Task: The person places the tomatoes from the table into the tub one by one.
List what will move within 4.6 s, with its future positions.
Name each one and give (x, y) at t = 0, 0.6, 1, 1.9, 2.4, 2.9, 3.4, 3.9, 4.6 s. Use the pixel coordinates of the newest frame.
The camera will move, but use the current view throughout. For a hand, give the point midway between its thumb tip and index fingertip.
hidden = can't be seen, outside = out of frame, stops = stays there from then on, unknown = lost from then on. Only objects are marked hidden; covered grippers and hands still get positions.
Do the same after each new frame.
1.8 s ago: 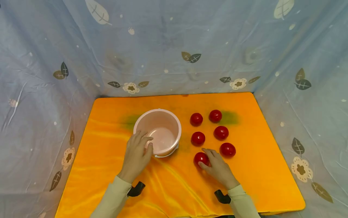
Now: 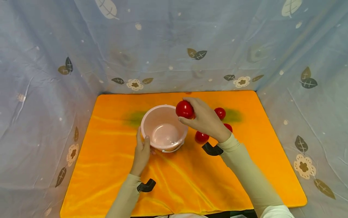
red tomato: (184, 110) (160, 120) (160, 128) (160, 130) (162, 132) stops
right hand: (182, 109) (155, 121) (158, 132) (158, 135) (160, 136) (151, 115) (183, 96) (202, 119) (197, 130)

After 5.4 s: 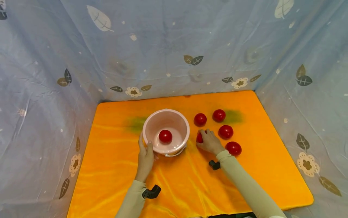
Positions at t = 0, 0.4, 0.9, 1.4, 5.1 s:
red tomato: (202, 137) (203, 129) (202, 110) (180, 97) (175, 141)
right hand: (199, 138) (199, 128) (198, 108) (175, 96) unknown

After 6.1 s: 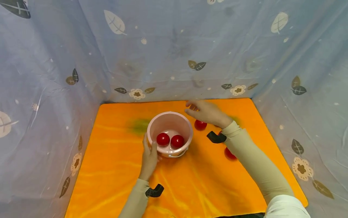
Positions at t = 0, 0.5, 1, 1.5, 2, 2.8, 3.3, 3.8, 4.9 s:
red tomato: (201, 125) (201, 125) (201, 125) (201, 123) (201, 119) (179, 106) (167, 132) hidden hidden
right hand: (186, 110) (226, 124) (207, 124) (199, 120) (199, 118) (174, 106) (163, 136) (174, 144) (170, 141)

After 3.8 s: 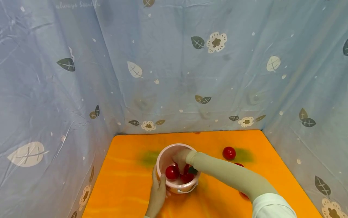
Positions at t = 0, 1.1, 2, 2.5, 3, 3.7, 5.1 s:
red tomato: (244, 195) (244, 195) (244, 195) (244, 195) (244, 195) (246, 187) (222, 144)
right hand: (182, 173) (178, 169) (172, 164) (200, 148) (243, 160) (244, 183) (218, 143)

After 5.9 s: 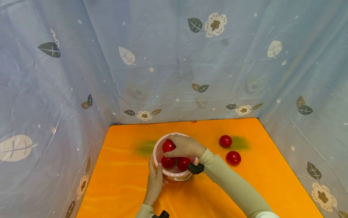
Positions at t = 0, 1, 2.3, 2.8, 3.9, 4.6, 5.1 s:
red tomato: (169, 147) (174, 168) stops
red tomato: (233, 158) (233, 158) (233, 158) (233, 158) (233, 158) (231, 155) (224, 134)
right hand: (165, 150) (174, 173) (164, 158) (181, 123) (232, 144) (229, 154) (221, 133)

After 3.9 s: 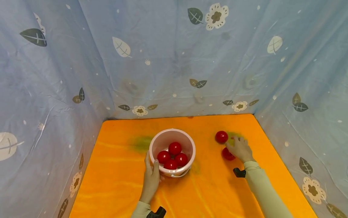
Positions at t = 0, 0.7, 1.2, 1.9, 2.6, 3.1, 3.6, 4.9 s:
red tomato: (228, 154) (228, 152) (222, 132) (176, 127) (163, 153) hidden hidden (167, 155)
right hand: (229, 141) (226, 151) (219, 130) (170, 126) (161, 159) (160, 161) (161, 160) (167, 127)

